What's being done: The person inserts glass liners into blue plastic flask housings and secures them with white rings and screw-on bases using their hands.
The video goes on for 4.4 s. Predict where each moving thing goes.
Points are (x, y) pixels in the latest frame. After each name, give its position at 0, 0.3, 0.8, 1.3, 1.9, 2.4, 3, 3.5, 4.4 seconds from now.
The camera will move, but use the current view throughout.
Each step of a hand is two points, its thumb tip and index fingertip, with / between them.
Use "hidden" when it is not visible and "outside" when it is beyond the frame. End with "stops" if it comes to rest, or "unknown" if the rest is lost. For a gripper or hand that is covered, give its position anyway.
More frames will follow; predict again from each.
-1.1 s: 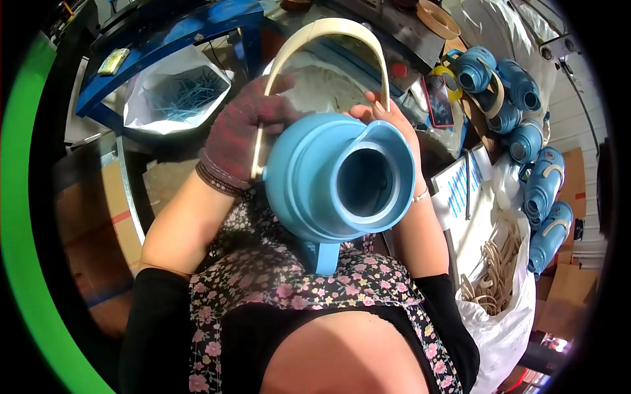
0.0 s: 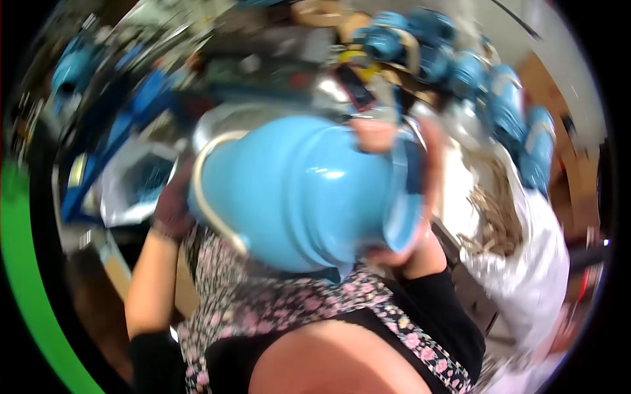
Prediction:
blue flask housing with beige carry handle: (301, 192) (367, 171) (499, 48) (422, 13) (422, 13) hidden hidden hidden hidden
blue flask housing: hidden outside outside outside outside outside (314, 200) (300, 213) (241, 213)
curved beige plastic handle: hidden hidden hidden hidden hidden hidden (481, 151) (286, 7) (217, 93)
left hand: (192, 159)/(211, 151) (195, 150)/(217, 130) (190, 179)/(197, 160) (171, 219)/(173, 204) (214, 18)/(224, 2) (178, 18)/(189, 0) (182, 223)/(205, 167) (234, 271)/(241, 229) (183, 167)/(192, 146)
right hand: (350, 247)/(416, 105) (434, 176)/(423, 167) (505, 68)/(507, 84) (279, 196)/(280, 180) (331, 196)/(335, 184) (507, 227)/(505, 227) (452, 188)/(453, 170) (320, 136)/(308, 112) (249, 133)/(244, 128)

